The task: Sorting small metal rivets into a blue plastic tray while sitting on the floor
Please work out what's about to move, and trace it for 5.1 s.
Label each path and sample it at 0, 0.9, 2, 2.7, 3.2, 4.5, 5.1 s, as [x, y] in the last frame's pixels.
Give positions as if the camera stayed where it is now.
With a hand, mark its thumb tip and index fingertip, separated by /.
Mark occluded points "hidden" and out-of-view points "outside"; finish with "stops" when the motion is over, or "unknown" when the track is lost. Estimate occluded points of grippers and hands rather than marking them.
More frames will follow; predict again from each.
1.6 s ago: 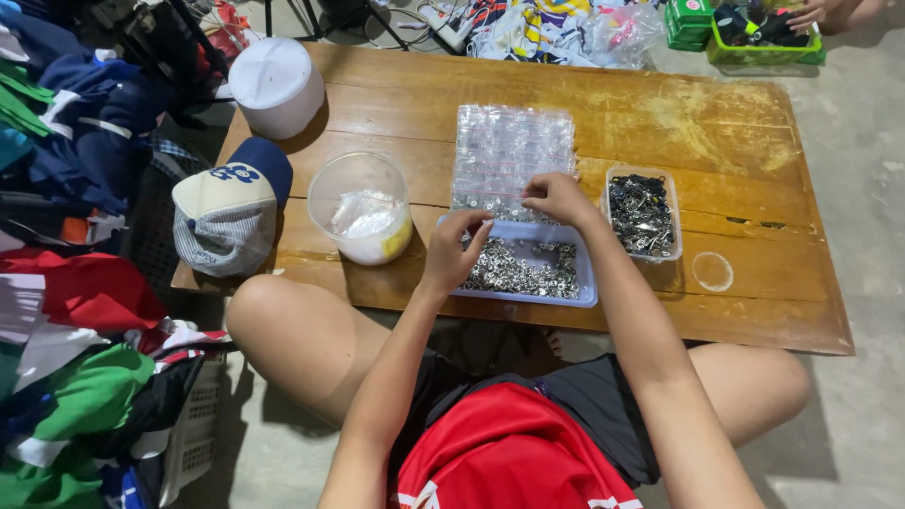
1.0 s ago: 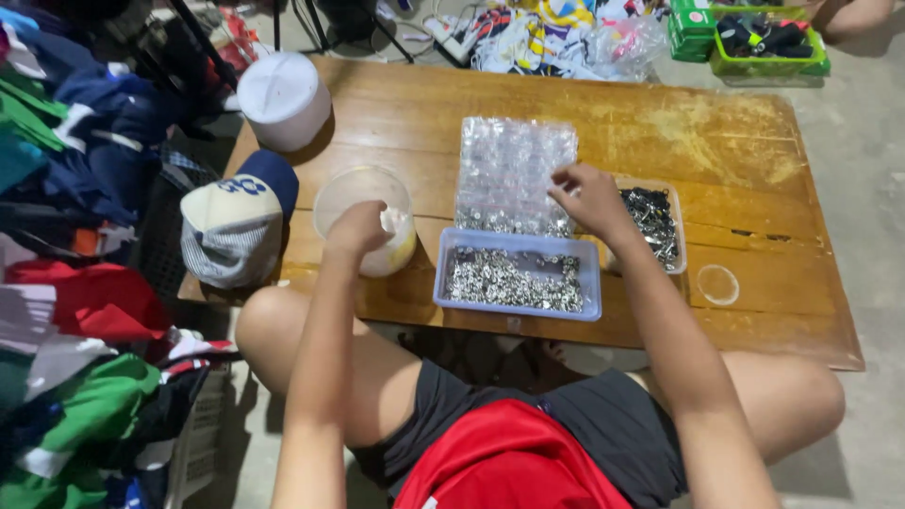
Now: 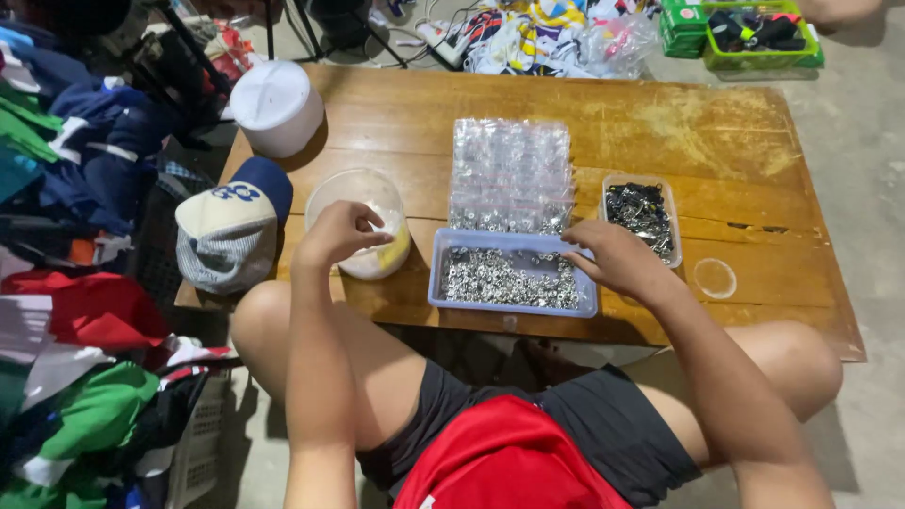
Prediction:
small clear zip bag: hidden [359, 213] [364, 204] [356, 185] [523, 268] stops
left hand: [385, 243]/[380, 227] [366, 203]/[366, 205] [351, 202]/[356, 201] [344, 181]/[342, 180] [513, 262]/[512, 258] [529, 268]/[535, 253] [530, 270]/[539, 262]
right hand: [565, 258]/[564, 243] [568, 260]/[568, 248] [569, 264]/[566, 250] [567, 264]/[565, 251] [539, 263]/[533, 261] [533, 271]/[536, 267] [528, 283]/[528, 274]

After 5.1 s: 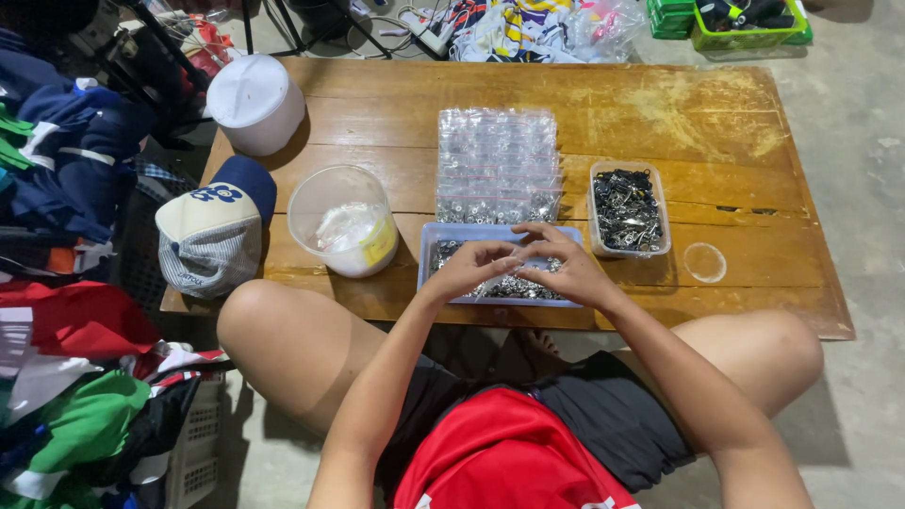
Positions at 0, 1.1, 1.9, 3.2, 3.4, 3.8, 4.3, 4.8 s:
small clear zip bag: [518, 257] [517, 262] [512, 259] [510, 256] [509, 252] [512, 245] [520, 243] [512, 278]
left hand: [519, 261]/[528, 252] [525, 268]/[530, 253] [523, 261]/[519, 264] [528, 270]/[523, 242] [528, 267]/[520, 235] [519, 264]/[510, 227] [496, 269]/[497, 234] [508, 249]/[530, 268]
right hand: [517, 273]/[516, 264] [513, 270]/[507, 268] [516, 281]/[502, 275] [523, 270]/[509, 262] [529, 271]/[513, 256] [535, 252]/[528, 251] [552, 243]/[544, 243] [538, 273]/[534, 273]

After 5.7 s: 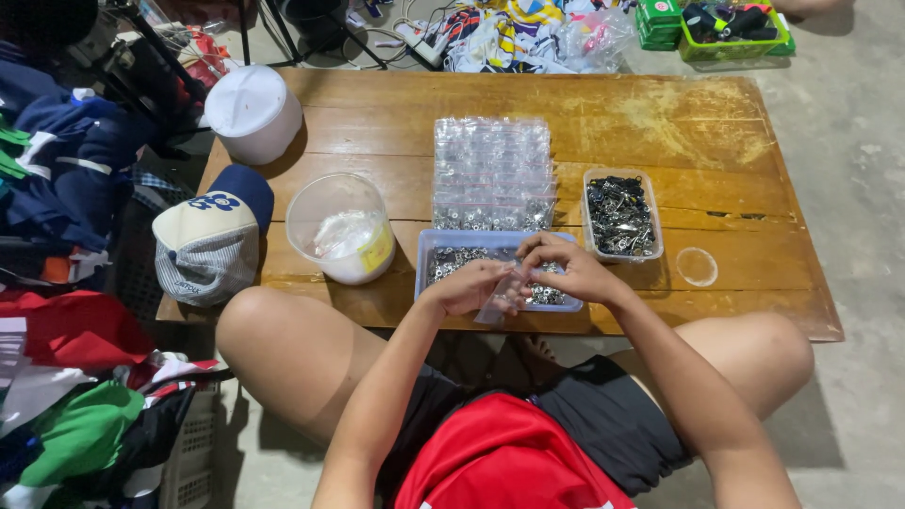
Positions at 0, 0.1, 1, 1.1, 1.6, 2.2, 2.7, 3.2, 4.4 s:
small clear zip bag: [503, 294] [505, 292] [447, 232] [445, 232] [469, 228] [489, 249] [501, 258] [502, 261] [461, 242]
left hand: [513, 264]/[530, 279] [513, 266]/[530, 276] [433, 208]/[468, 206] [432, 207]/[467, 207] [491, 237]/[474, 211] [514, 260]/[505, 228] [523, 277]/[514, 238] [526, 278]/[517, 239] [473, 236]/[467, 212]
right hand: [531, 276]/[522, 276] [529, 284]/[516, 275] [506, 290]/[494, 270] [516, 283]/[498, 270] [516, 280]/[508, 278] [540, 246]/[534, 232] [523, 250]/[513, 243] [522, 251]/[509, 246] [466, 278]/[466, 275]

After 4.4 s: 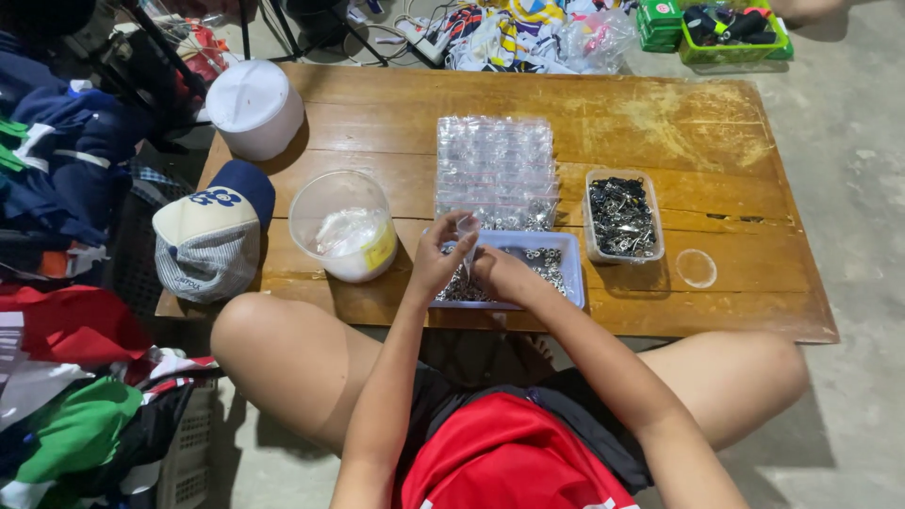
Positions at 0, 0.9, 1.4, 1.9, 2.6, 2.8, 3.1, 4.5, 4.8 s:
small clear zip bag: [465, 240] [468, 237] [480, 246] [487, 262] [487, 265] [488, 264] [488, 265] [444, 228] [460, 236]
left hand: [477, 235]/[471, 211] [485, 245]/[476, 221] [495, 256]/[484, 229] [505, 277]/[496, 247] [504, 277]/[497, 248] [504, 278]/[497, 248] [504, 278]/[497, 249] [439, 218]/[449, 207] [477, 240]/[470, 217]
right hand: [469, 277]/[469, 274] [499, 263]/[490, 254] [518, 253]/[520, 243] [518, 252]/[521, 243] [505, 257]/[502, 253] [502, 256]/[500, 253] [505, 255]/[500, 253] [499, 279]/[495, 273] [498, 280]/[494, 276]

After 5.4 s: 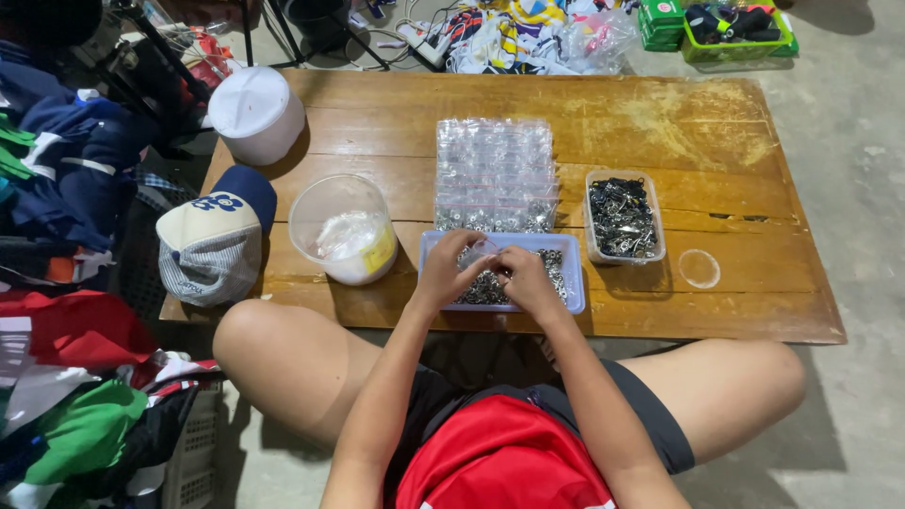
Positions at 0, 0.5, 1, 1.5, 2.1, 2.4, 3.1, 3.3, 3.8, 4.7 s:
small clear zip bag: [477, 254] [485, 256] [493, 259] [486, 266] [483, 250] [447, 234] [441, 239] [443, 237] [448, 247] [478, 252]
left hand: [494, 260]/[486, 238] [500, 265]/[488, 240] [502, 272]/[490, 243] [500, 274]/[493, 246] [494, 258]/[487, 235] [416, 214]/[443, 199] [474, 256]/[459, 203] [468, 250]/[456, 203] [438, 219]/[460, 205] [497, 266]/[489, 230]
right hand: [496, 274]/[493, 273] [498, 266]/[495, 266] [513, 246]/[507, 240] [495, 253]/[487, 256] [515, 239]/[511, 235] [493, 296]/[497, 261] [512, 288]/[502, 282] [511, 287]/[504, 283] [512, 285]/[505, 282] [511, 272]/[503, 267]

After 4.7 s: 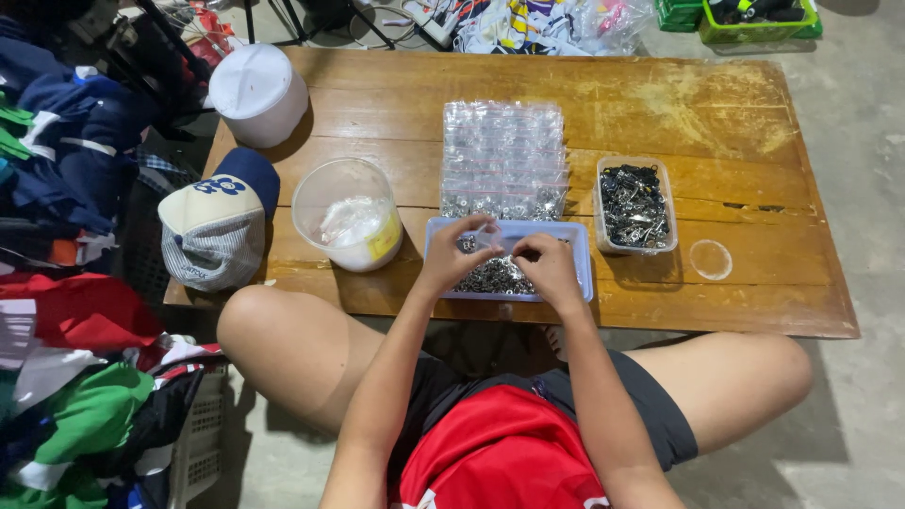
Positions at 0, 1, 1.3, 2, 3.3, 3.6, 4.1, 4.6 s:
small clear zip bag: [486, 239] [489, 258] [489, 257] [494, 238] [490, 251] stops
left hand: [506, 254]/[497, 217] [508, 275]/[508, 239] [508, 273]/[507, 240] [501, 254]/[490, 231] [501, 241]/[496, 239] [503, 247]/[495, 238] [497, 251]/[496, 229] [486, 257]/[500, 228]
right hand: [518, 260]/[511, 255] [499, 247]/[493, 244] [497, 246]/[492, 243] [523, 240]/[523, 222] [499, 256]/[500, 247] [499, 254]/[504, 235] [498, 266]/[497, 255] [507, 269]/[501, 261]

